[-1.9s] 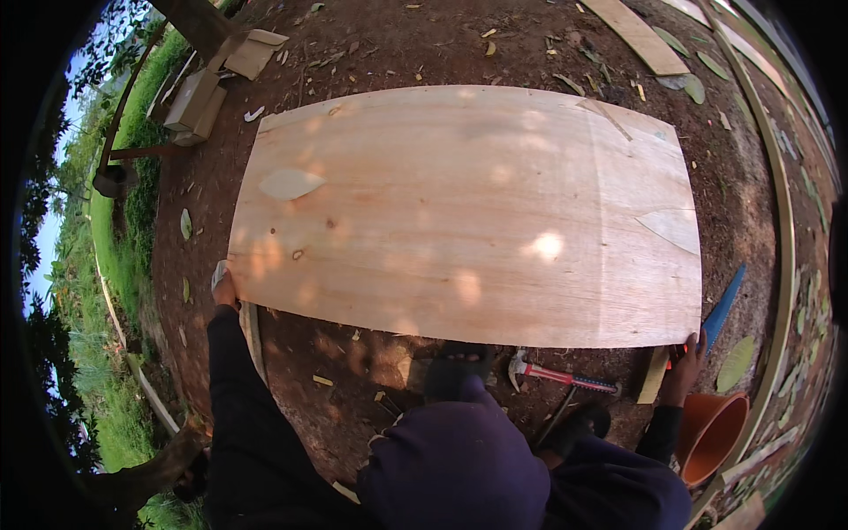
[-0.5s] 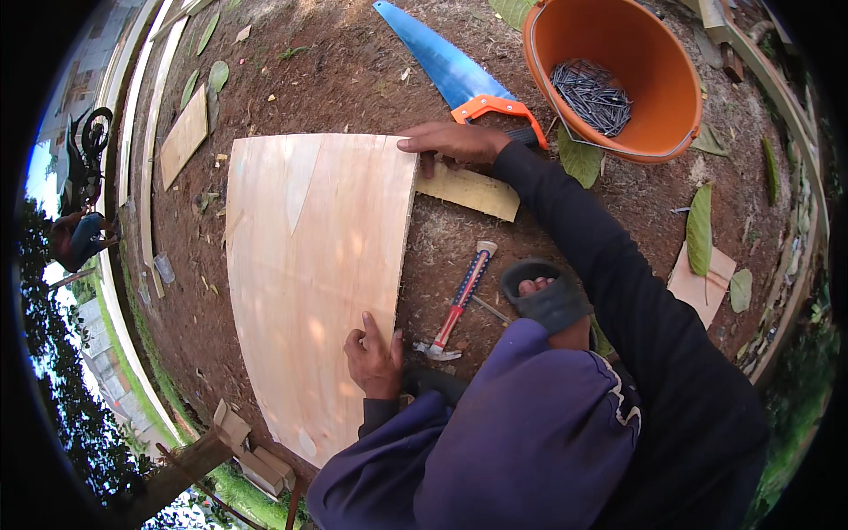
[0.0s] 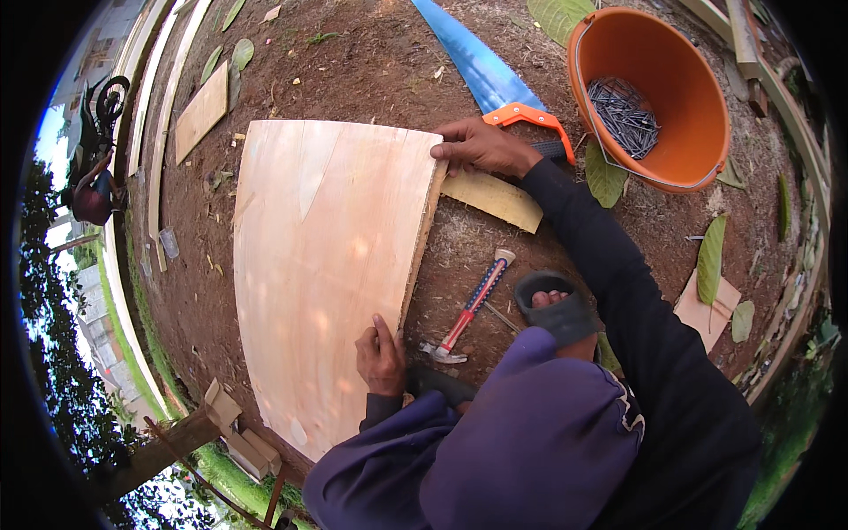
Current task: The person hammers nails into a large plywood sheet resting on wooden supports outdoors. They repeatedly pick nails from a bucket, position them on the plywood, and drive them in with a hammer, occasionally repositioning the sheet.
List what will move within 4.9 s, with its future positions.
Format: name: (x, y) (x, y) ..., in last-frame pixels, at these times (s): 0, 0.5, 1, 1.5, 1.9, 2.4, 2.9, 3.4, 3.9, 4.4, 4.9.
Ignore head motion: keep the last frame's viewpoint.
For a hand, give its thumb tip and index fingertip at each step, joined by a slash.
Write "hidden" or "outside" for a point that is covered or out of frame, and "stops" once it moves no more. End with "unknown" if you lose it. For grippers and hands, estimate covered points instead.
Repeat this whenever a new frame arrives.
large plywood sheet: (325, 265) (320, 270) (326, 262) (328, 259) (329, 262) (327, 260) (329, 261) (330, 264) (327, 256) (340, 201) (346, 178)
long thin wooden batten: (424, 238) (424, 242) (430, 239) (427, 250) (426, 254) (425, 257) (426, 257) (426, 254) (422, 257) (428, 240) (433, 222)
left hand: (396, 333)/(376, 313) (402, 330)/(375, 311) (401, 338)/(378, 319) (397, 343)/(376, 324) (395, 348)/(374, 330) (397, 342)/(375, 326) (401, 343)/(378, 329) (403, 341)/(375, 321) (389, 262)/(375, 243) (443, 195)/(418, 153) (441, 196)/(414, 158)
right hand: (433, 152)/(425, 153) (449, 164)/(432, 150) (459, 169)/(445, 143) (449, 177)/(443, 143) (444, 178)/(443, 146) (437, 160)/(438, 144) (442, 159)/(440, 145) (444, 163)/(432, 145) (445, 167)/(431, 148) (451, 180)/(435, 156) (454, 183)/(434, 157)

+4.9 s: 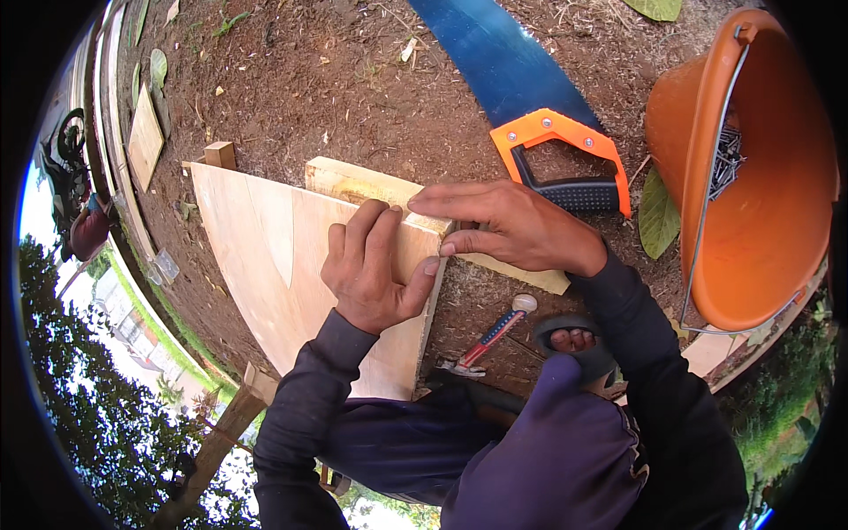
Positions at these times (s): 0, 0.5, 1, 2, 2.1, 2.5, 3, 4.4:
large plywood sheet: (307, 278) (304, 276) (307, 275) (314, 278) (315, 279) (312, 279) (316, 280) (324, 296)
steel nail: hidden hidden hidden (317, 227) (309, 228) (399, 251) (384, 229) (401, 224)
left hand: (436, 259)/(390, 209) (432, 255)/(391, 205) (432, 256)/(396, 206) (328, 236)/(324, 210) (323, 228)/(316, 207) (385, 235)/(383, 217) (392, 242)/(390, 221) (414, 227)/(412, 221)
right hand: (451, 248)/(418, 205) (449, 248)/(425, 207) (445, 254)/(432, 208) (432, 243)/(435, 216) (433, 241)/(438, 215) (434, 234)/(438, 207) (435, 235)/(438, 207) (439, 228)/(442, 193)

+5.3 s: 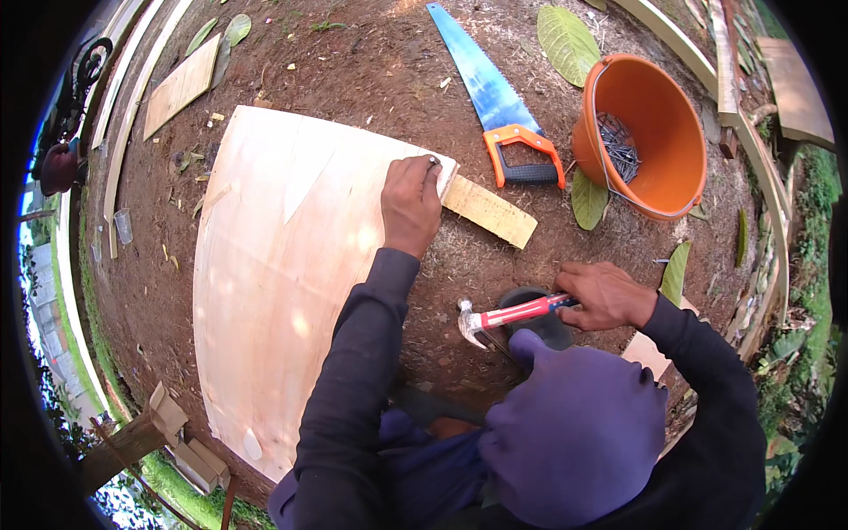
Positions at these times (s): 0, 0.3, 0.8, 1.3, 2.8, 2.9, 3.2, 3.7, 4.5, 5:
red-handled claw hammer: (517, 313) (525, 203) (499, 158) (510, 155) (511, 233) (506, 231) (500, 226) (503, 186) (529, 133) (510, 175)
left hand: (434, 170)/(432, 164) (439, 167)/(437, 162) (440, 167)/(438, 163) (441, 168)/(437, 166) (434, 208)/(426, 194) (435, 208)/(427, 194) (434, 205)/(425, 189) (440, 201)/(428, 186) (444, 200)/(435, 187) (445, 199)/(436, 184)
right hand: (562, 313)/(563, 295) (562, 284)/(563, 256) (543, 233)/(545, 201) (541, 227)/(549, 216) (521, 275)/(519, 291) (518, 276)/(517, 293) (516, 272)/(516, 289) (542, 235)/(555, 221) (554, 222)/(559, 195) (546, 223)/(556, 209)

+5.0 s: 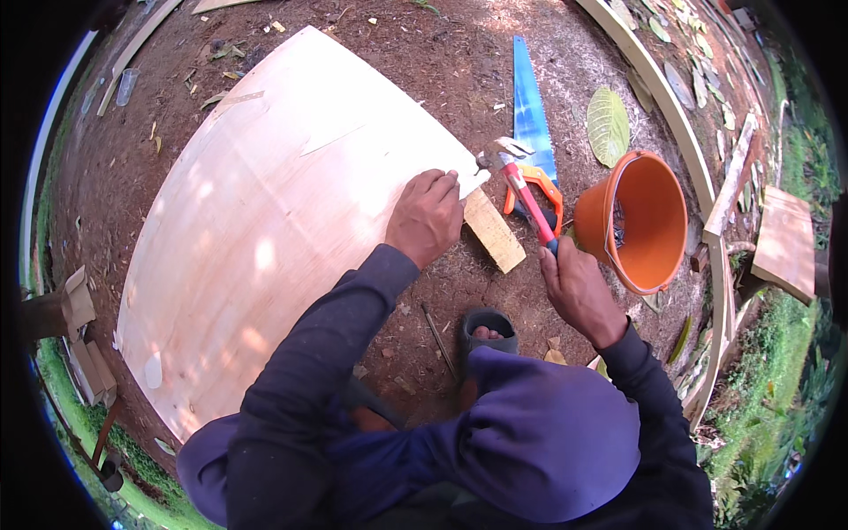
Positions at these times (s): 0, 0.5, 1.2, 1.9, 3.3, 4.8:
large plywood sheet: (278, 216) (278, 216) (278, 216) (278, 216) (278, 216) (299, 243)
red-handled claw hammer: (529, 203) (534, 200) (513, 215) (518, 213) (463, 291) (468, 291)
left hand: (457, 201)/(454, 185) (456, 201)/(454, 185) (458, 199)/(455, 185) (455, 200)/(452, 186) (306, 324)/(305, 286) (201, 445)/(211, 469)
right hand: (541, 254)/(551, 247) (543, 246)/(555, 241) (526, 265)/(539, 256) (523, 261)/(537, 261) (499, 277)/(508, 257) (360, 40)/(348, 29)

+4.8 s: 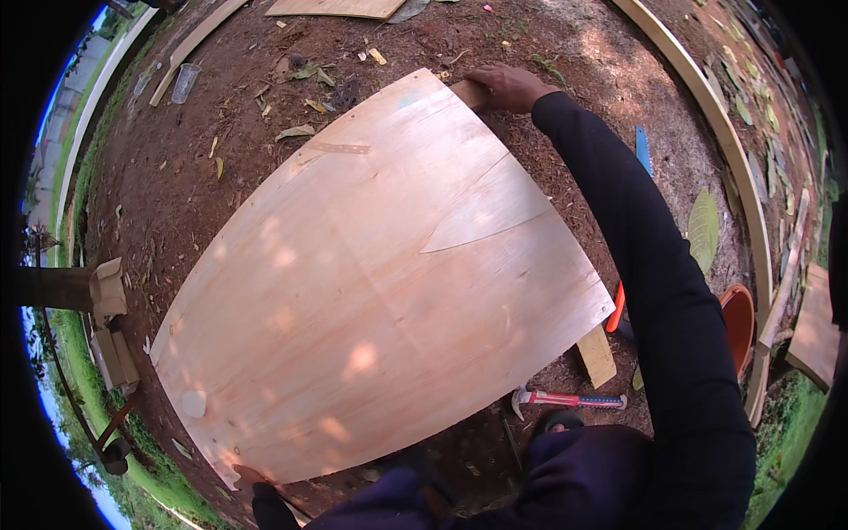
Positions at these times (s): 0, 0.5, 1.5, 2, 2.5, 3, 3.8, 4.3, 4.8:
large plywood sheet: (371, 285) (371, 272) (325, 298) (325, 286) (338, 288) (388, 254) (388, 225) (386, 213) (384, 205)
short brown wooden block: (469, 93) (603, 73) (434, 446) (352, 448) (307, 472) stops
long thin wooden batten: hidden hidden hidden hidden hidden hidden (452, 310) (452, 294) (458, 282)
left hand: (231, 463)/(236, 484) (237, 466)/(244, 452) (228, 455)/(229, 432) (225, 445)/(228, 421) (251, 446)/(271, 434) (277, 445)/(301, 434) (280, 441)/(299, 398) (280, 435)/(296, 397) (284, 431)/(304, 390)
right hand: (481, 91)/(467, 74) (640, 75)/(649, 89) (518, 428)/(516, 402) (406, 445)/(402, 414) (415, 452)/(407, 429) (550, 367)/(544, 361) (603, 348)/(606, 336) (611, 377)/(614, 361) (707, 322)/(706, 315)

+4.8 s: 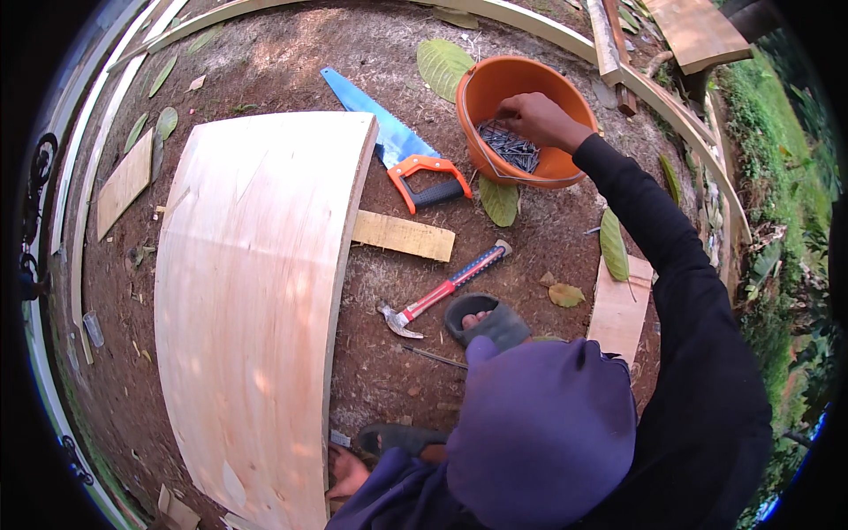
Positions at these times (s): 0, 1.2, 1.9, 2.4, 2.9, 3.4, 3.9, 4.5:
red-handled claw hammer: (443, 290) (443, 290) (437, 300) (440, 296) (416, 139) (390, 150) (384, 139) (386, 134)
steel nail: hidden (371, 329) (329, 171) (339, 150) stops
left hand: (320, 495)/(310, 456) (382, 331)/(383, 317) (334, 176)/(332, 170) (343, 155)/(342, 149) (343, 159)/(342, 153) stops
right hand: (500, 120)/(499, 116) (393, 313)/(392, 318) (483, 280)/(465, 267) (488, 306)/(483, 294) (463, 190)/(466, 174) (443, 188)/(444, 172) (439, 180)/(439, 165) (437, 182)/(436, 163)

